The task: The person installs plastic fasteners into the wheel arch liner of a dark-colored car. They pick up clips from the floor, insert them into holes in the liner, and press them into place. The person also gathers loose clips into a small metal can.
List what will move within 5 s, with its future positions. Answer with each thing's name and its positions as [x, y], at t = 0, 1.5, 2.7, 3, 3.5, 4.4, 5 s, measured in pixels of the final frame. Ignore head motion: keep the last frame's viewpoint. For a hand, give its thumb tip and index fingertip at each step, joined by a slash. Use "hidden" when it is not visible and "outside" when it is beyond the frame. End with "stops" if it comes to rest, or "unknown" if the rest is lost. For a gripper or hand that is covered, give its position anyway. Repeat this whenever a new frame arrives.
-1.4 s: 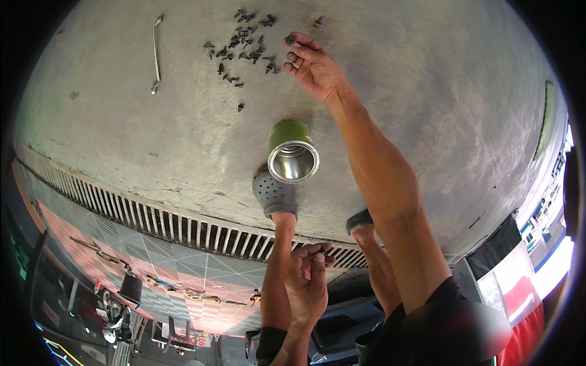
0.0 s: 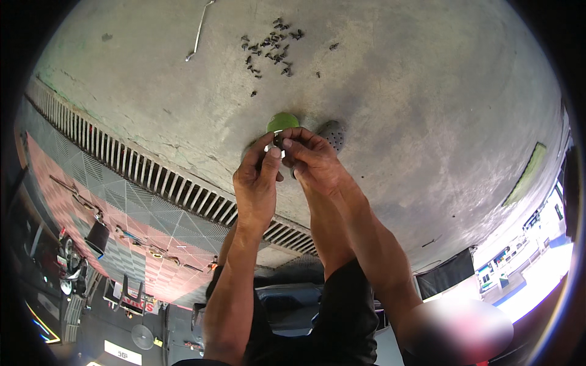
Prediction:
black plastic push clip: [277, 142] [273, 146] [288, 154] hidden hidden hidden hidden
black plastic push clip: hidden hidden hidden hidden [285, 40] [278, 161] [279, 155]
left hand: [274, 150]/[273, 139] [264, 149]/[267, 146] [277, 140]/[293, 147] [265, 133]/[274, 141] [241, 134]/[251, 143] [265, 143]/[277, 144] [271, 142]/[282, 145]
right hand: [287, 141]/[282, 135] [288, 142]/[294, 132] [291, 162]/[298, 133] [291, 122]/[301, 99] [280, 38]/[287, 36] [278, 165]/[284, 155] [278, 165]/[281, 144]

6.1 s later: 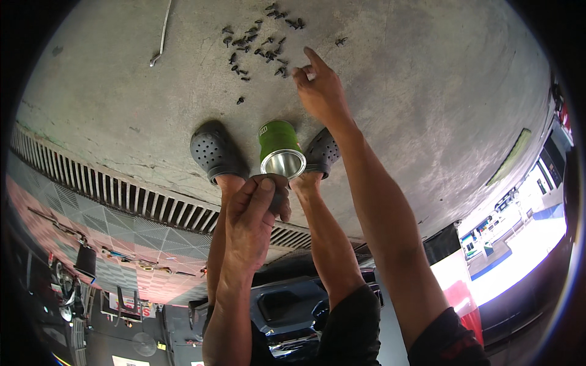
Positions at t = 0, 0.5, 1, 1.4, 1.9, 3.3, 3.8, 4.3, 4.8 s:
black plastic push clip: [291, 23] [291, 23] [295, 26] [302, 55] [320, 67] hidden hidden hidden hidden
left hand: [265, 179]/[282, 182] [264, 182]/[283, 185] [266, 184]/[283, 188] [265, 185]/[282, 187] [259, 183]/[275, 184] [235, 176]/[243, 165] [244, 171]/[258, 164] [242, 174]/[260, 167] [241, 177]/[257, 174]
right hand: [298, 72]/[309, 52] [290, 49]/[301, 32] [290, 33]/[301, 27] [301, 42]/[295, 43] [328, 66]/[315, 70] [253, 182]/[244, 167] [302, 69]/[301, 67] [292, 41]/[303, 31] [276, 5]/[282, 6]

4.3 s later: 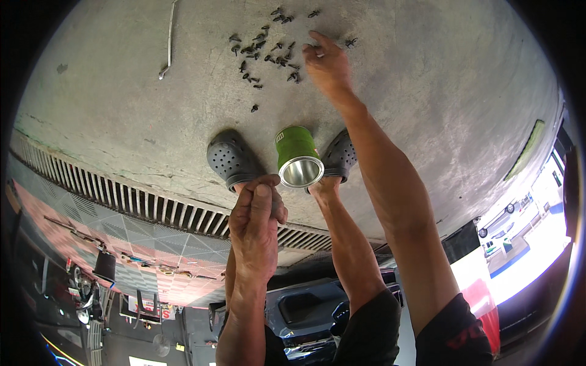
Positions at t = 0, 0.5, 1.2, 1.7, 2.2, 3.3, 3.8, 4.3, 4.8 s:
black plastic push clip: [287, 19] [283, 17] [273, 178] [272, 178] hidden hidden hidden hidden hidden
left hand: [260, 186]/[277, 178] [258, 190]/[275, 186] [270, 188]/[269, 174] [266, 187]/[266, 181] [256, 189]/[261, 189] [408, 315]/[399, 308] [449, 365]/[453, 351] [469, 350]/[473, 341] [511, 315]/[511, 306]
right hand: [302, 45]/[312, 34] [281, 10]/[288, 10] [280, 176]/[278, 168] [277, 183]/[272, 172] [286, 110]/[289, 104] [420, 299]/[403, 301] [460, 329]/[448, 343] [474, 327]/[480, 329] [513, 295]/[518, 296]

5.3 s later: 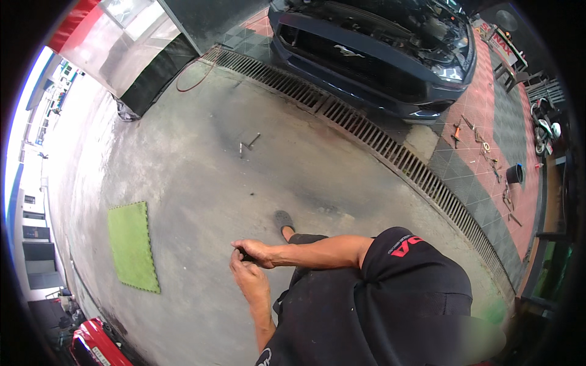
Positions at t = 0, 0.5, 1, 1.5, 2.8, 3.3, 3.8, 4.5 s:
black plastic push clip: [242, 251] [155, 178] [127, 130] [145, 67] outside outside outside outside
left hand: [246, 263]/[237, 251] [151, 189]/[149, 192] [131, 131]/[128, 131] [144, 69]/[145, 69] outside outside outside outside
right hand: [231, 242]/[236, 254] [150, 173]/[160, 182] [125, 124]/[129, 129] [145, 62]/[147, 68] outside outside outside outside

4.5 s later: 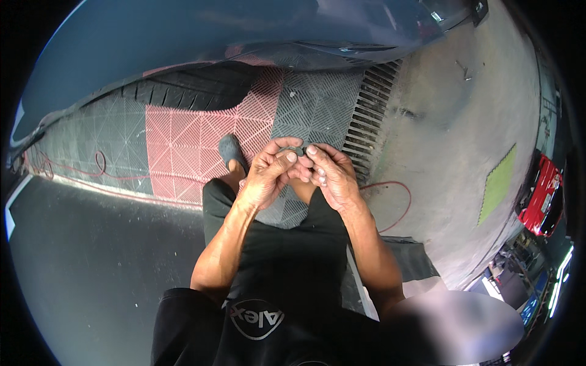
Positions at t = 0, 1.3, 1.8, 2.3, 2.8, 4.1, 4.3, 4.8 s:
black plastic push clip: [301, 151] [316, 125] [314, 125] [317, 128] [322, 133] [324, 119] [330, 123] [329, 128]
left hand: [288, 154]/[300, 145] [314, 130]/[318, 120] [311, 128]/[316, 120] [314, 131]/[319, 125] [315, 138]/[317, 131] [313, 124]/[316, 117] [321, 127]/[325, 120] [324, 133]/[327, 125]
right hand: [313, 147]/[306, 152] [316, 129]/[321, 121] [313, 129]/[319, 121] [317, 132]/[322, 126] [324, 135]/[333, 129] [330, 120]/[334, 118] [335, 123]/[340, 122] [330, 129]/[337, 126]

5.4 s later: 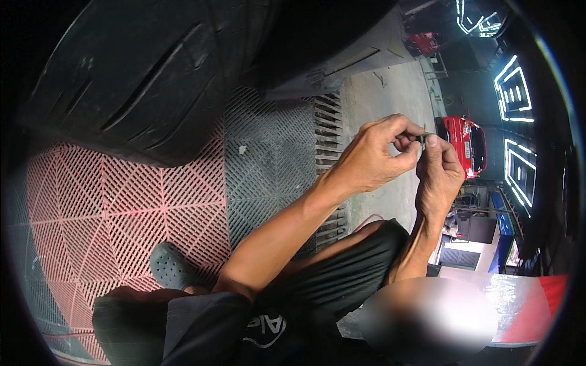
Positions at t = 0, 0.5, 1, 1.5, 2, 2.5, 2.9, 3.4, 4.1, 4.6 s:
black plastic push clip: [423, 139] [423, 137] [413, 132] [419, 137] [419, 138] [418, 138] [414, 136] [408, 132] [423, 134] [425, 134]
left hand: [416, 150]/[420, 136] [416, 149]/[419, 134] [404, 145]/[413, 129] [414, 148]/[417, 134] [413, 149]/[418, 133] [414, 149]/[418, 136] [409, 146]/[414, 131] [403, 137]/[406, 124] [418, 149]/[420, 123] [417, 147]/[420, 123]
right hand: [431, 136]/[423, 137] [434, 133]/[427, 136] [424, 133]/[418, 135] [431, 133]/[419, 138] [431, 133]/[421, 137] [427, 136]/[422, 138] [420, 139]/[420, 131] [413, 138]/[413, 126] [436, 138]/[421, 131] [440, 137]/[423, 134]

